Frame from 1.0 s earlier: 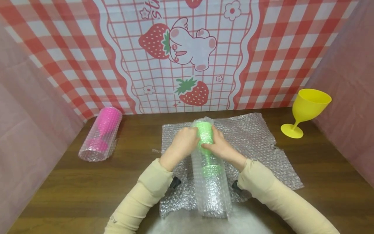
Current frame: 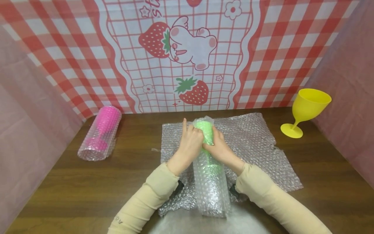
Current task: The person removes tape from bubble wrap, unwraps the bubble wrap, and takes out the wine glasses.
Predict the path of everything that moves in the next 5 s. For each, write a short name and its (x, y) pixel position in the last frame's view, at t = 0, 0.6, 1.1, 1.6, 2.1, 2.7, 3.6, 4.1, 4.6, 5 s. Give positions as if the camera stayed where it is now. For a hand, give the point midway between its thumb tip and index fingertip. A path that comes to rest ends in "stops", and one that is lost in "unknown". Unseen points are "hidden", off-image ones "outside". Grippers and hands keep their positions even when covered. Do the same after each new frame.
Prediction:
left hand: (203, 138) (199, 129) (198, 128) (200, 129) (197, 130) (193, 129) stops
right hand: (212, 134) (215, 135) (216, 135) (215, 135) (215, 135) (215, 136) (213, 131) (205, 128) (206, 130) (209, 130)

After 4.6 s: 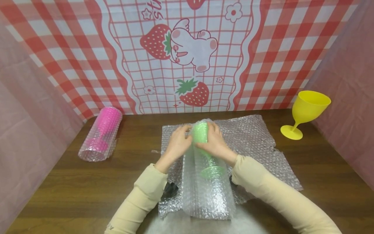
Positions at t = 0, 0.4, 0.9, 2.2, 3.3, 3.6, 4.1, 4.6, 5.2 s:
green plastic wine glass: (206, 147) (206, 147) (208, 146) (211, 146) (213, 146) (214, 146) (215, 146) (216, 146) (212, 148)
left hand: (195, 130) (192, 130) (191, 130) (186, 132) (184, 130) (183, 130) stops
right hand: (206, 132) (209, 132) (212, 132) (217, 132) (220, 132) (223, 132) (226, 132) (231, 130) (238, 131)

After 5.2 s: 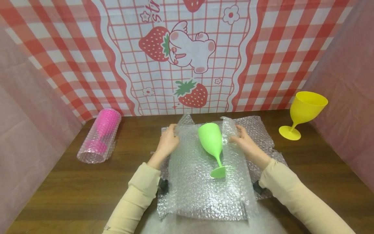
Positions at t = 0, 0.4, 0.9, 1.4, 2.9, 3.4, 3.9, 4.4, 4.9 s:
clear bubble wrap sheet: (209, 170) (209, 170) (209, 169) (210, 169) (212, 169) (215, 169) (217, 169) (219, 168) (222, 168)
left hand: (180, 130) (180, 130) (178, 131) (177, 132) (177, 144) (177, 141) stops
right hand: (237, 132) (238, 134) (240, 135) (243, 135) (239, 135) (240, 137) (247, 138) (253, 139) (262, 141)

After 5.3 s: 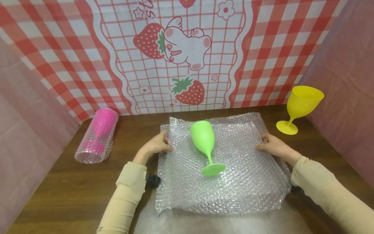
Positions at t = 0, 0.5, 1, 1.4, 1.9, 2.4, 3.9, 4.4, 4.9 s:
green plastic wine glass: (206, 146) (206, 146) (206, 146) (206, 146) (206, 146) (206, 146) (208, 145) (213, 143) (219, 140)
right hand: (260, 141) (261, 140) (258, 129) (251, 118) (232, 116) (220, 120) (213, 141) (218, 140) (223, 138)

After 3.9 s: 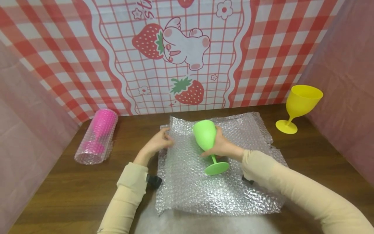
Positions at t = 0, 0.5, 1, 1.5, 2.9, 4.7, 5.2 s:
green plastic wine glass: (208, 144) (212, 143) (218, 139) (225, 132) (252, 116) hidden hidden
right hand: (213, 140) (218, 140) (223, 138) (229, 134) (251, 123) unknown

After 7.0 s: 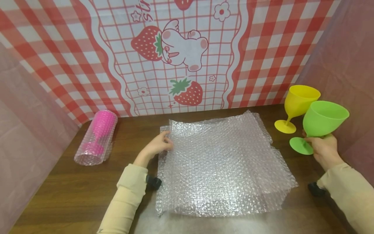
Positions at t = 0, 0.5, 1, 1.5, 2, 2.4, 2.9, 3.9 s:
left hand: (175, 139) (175, 139) (175, 139) (174, 133) (166, 127) (153, 121) (128, 119) (104, 128)

